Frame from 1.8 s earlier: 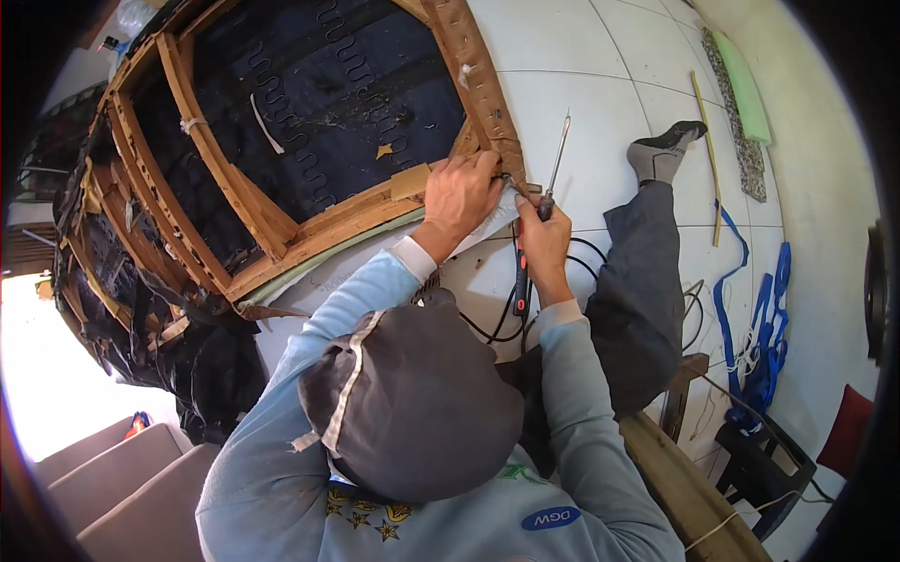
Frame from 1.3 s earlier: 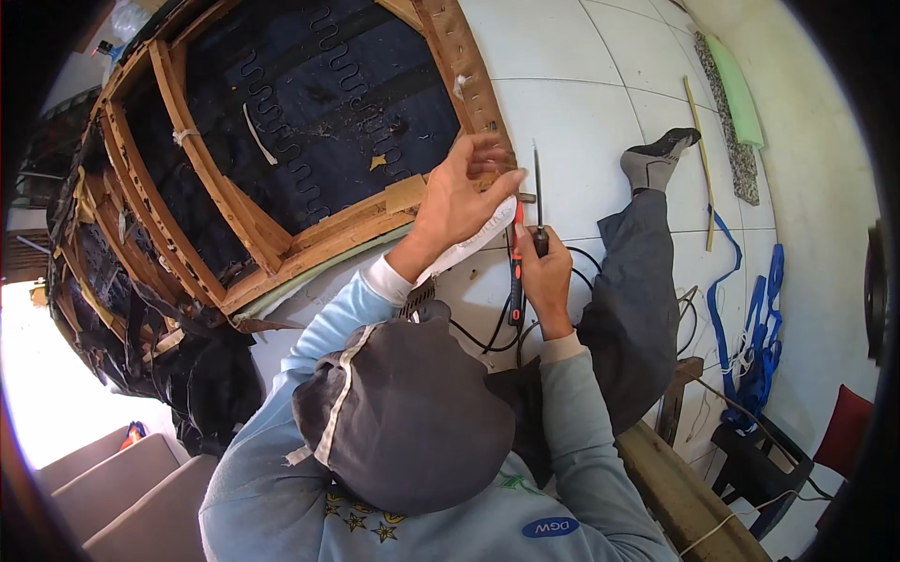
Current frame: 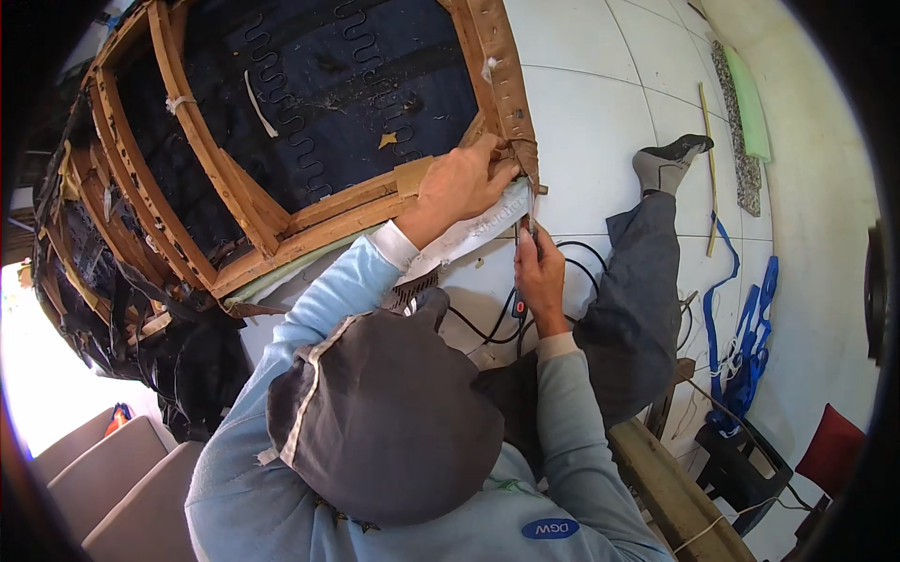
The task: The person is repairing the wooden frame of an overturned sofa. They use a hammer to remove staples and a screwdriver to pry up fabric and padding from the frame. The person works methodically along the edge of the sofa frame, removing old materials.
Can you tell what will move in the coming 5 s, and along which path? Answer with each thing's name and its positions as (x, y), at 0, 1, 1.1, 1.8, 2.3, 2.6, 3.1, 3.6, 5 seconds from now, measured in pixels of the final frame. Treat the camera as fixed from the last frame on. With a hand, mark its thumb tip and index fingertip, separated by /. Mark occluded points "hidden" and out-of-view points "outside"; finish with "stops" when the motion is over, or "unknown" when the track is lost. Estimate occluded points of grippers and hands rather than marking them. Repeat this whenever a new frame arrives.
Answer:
black-handled screwdriver: (532, 216) (516, 223) (522, 222) (566, 194) (571, 196) (530, 220) (539, 211) (553, 203) (544, 213)
left hand: (514, 169)/(498, 146) (523, 161)/(498, 164) (526, 162)/(503, 168) (531, 176)/(507, 180) (518, 172)/(491, 161) (507, 175)/(480, 164) stops
right hand: (521, 236)/(518, 222) (505, 230)/(505, 218) (510, 230)/(518, 215) (566, 204)/(568, 197) (579, 208)/(579, 206) (526, 233)/(519, 222) (540, 218)/(542, 203) (549, 208)/(555, 201) (544, 227)/(546, 207)

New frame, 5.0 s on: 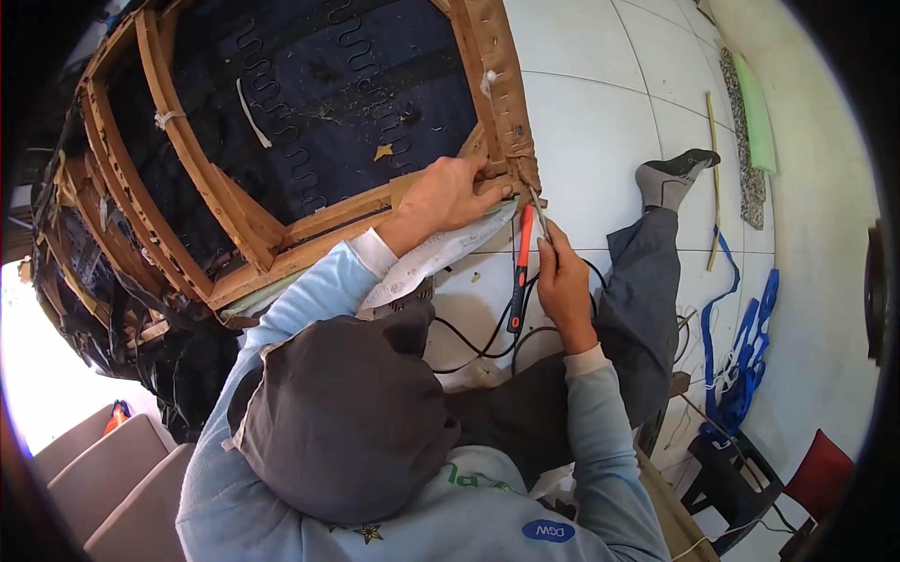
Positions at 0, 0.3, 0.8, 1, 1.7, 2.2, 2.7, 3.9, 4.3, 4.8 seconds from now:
black-handled screwdriver: (543, 226) (548, 247) (536, 143) (528, 148) (497, 168) (471, 186) (487, 266) (460, 284) stops
wooden sofa frame with springs and torn upholstery: (263, 132) (263, 132) (257, 165) (264, 158) (223, 187) (245, 171) (247, 173) (233, 183) (235, 181) (240, 177)
left hand: (505, 188)/(482, 174) (503, 191)/(485, 166) (195, 260)/(157, 281) (192, 280)/(177, 301) (152, 287)/(142, 295) (176, 297)/(175, 307) (173, 290)/(173, 314) (182, 233)/(153, 264) (151, 180)/(122, 209) (113, 150)/(100, 157)
right hand: (543, 242)/(545, 219) (562, 264)/(559, 248) (567, 139)/(563, 133) (583, 123)/(572, 120) (487, 160)/(479, 156) (522, 129)/(523, 137) (516, 218)/(517, 219) (490, 247)/(504, 232) stops

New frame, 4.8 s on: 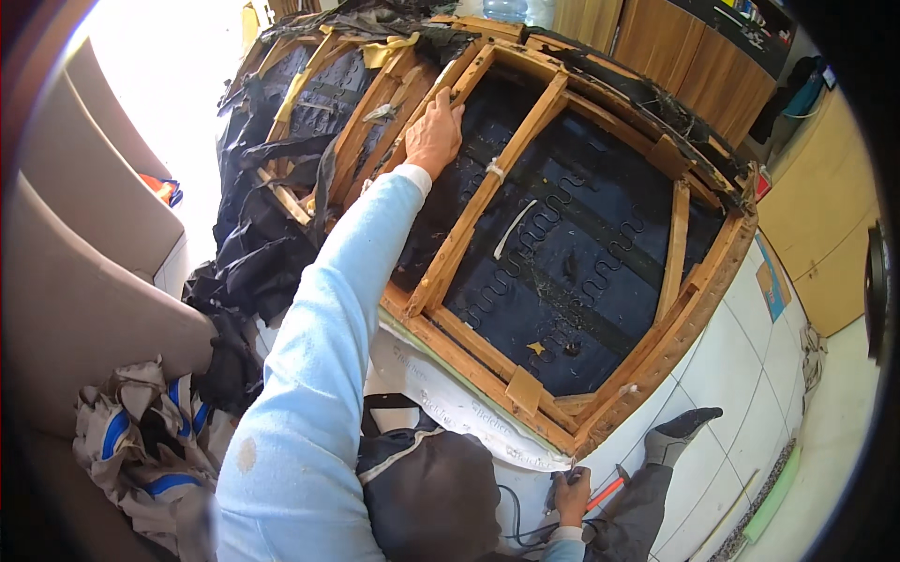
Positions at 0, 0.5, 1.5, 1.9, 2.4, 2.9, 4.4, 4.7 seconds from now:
hammer with orange and black handle: (596, 499) (596, 499) (596, 499) (597, 496) (643, 482) (574, 74) (567, 81) (574, 63)
left hand: (463, 108)/(446, 91) (528, 62)/(470, 51) (566, 93)/(537, 40) (564, 96)/(531, 43) (568, 95)/(514, 58) (571, 112)/(557, 134) (571, 114)/(551, 129) (557, 77)/(513, 49)
right hand: (560, 475)/(574, 473) (558, 477)/(573, 475) (558, 486)/(575, 483) (571, 507)/(586, 510) (615, 497)/(642, 491) (581, 133)/(592, 89) (575, 111)/(584, 93) (585, 99)/(590, 79)

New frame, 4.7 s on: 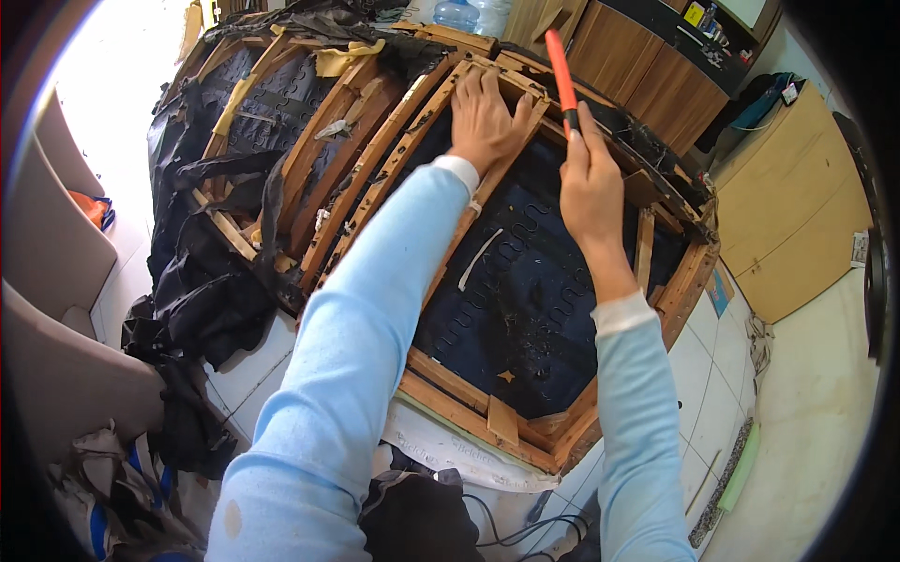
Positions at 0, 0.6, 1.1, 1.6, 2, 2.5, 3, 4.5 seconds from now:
black-handled screwdriver: (541, 500) (541, 500) (541, 500) (541, 500) (553, 483) (569, 484) (564, 489) (571, 470)
hammer with orange and black handle: (567, 96) (650, 230) (680, 436) (596, 479) stops
wooden sofa frame with springs and torn upholstery: (447, 273) (450, 271) (448, 266) (489, 290) stops
left hand: (533, 102)/(487, 67) (558, 117)/(533, 73) (540, 92)/(531, 84) (615, 263)/(617, 245) (580, 438)/(566, 426) (579, 422)/(568, 417) (574, 423)/(570, 417) (582, 423)/(578, 417)
right hand: (575, 136)/(577, 112) (650, 279)/(653, 245) (658, 468)/(669, 447) (575, 502)/(596, 492) (527, 498)/(540, 498) (536, 509)/(531, 502) (533, 514)/(532, 508) (549, 482)/(548, 483)

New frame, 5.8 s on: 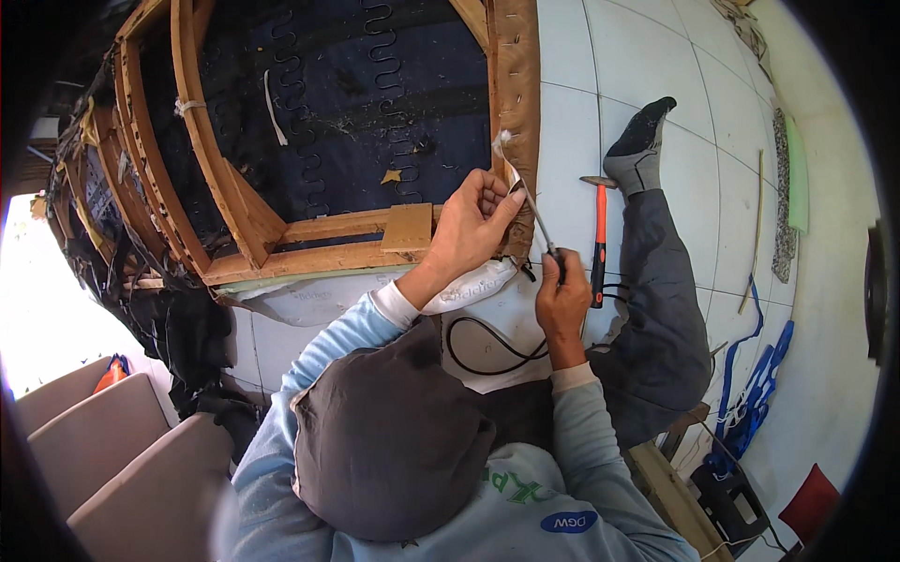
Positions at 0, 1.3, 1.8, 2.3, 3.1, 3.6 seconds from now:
black-handled screwdriver: (544, 232) (547, 233) (546, 224) (546, 222) (535, 199) (553, 211)
left hand: (521, 196)/(502, 197) (505, 168)/(497, 171) (507, 173)/(502, 177) (502, 171)/(495, 173) (512, 175)/(499, 170) (542, 172)/(504, 174)
right hand: (547, 253)/(553, 257) (546, 266)/(560, 256) (545, 252)/(558, 244) (553, 247)/(544, 254) (544, 220)/(544, 218) (552, 235)/(563, 228)

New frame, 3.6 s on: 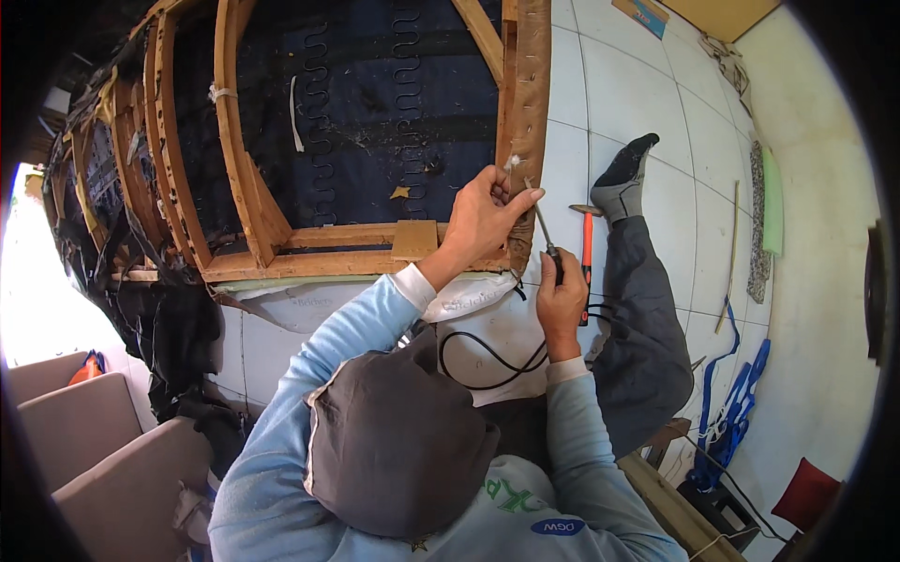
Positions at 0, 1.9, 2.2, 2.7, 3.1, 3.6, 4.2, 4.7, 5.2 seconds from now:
black-handled screwdriver: (546, 235) (551, 276) (548, 262) (500, 247) (493, 250) (497, 236) (523, 248) (544, 218) (524, 224)
left hand: (540, 197)/(505, 198) (509, 217)/(492, 216) (512, 196)/(507, 202) (497, 191)/(496, 197) (500, 192)/(500, 194) (517, 176)/(503, 187) (519, 183)/(509, 198) (517, 191)/(505, 201) (501, 178)/(499, 185)
right hand: (544, 256)/(554, 250) (544, 309)/(546, 292) (537, 305)/(545, 279) (485, 281)/(497, 253) (481, 278)/(490, 254) (481, 262)/(490, 239) (523, 266)/(527, 235) (546, 232)/(545, 206) (532, 234)/(516, 202)

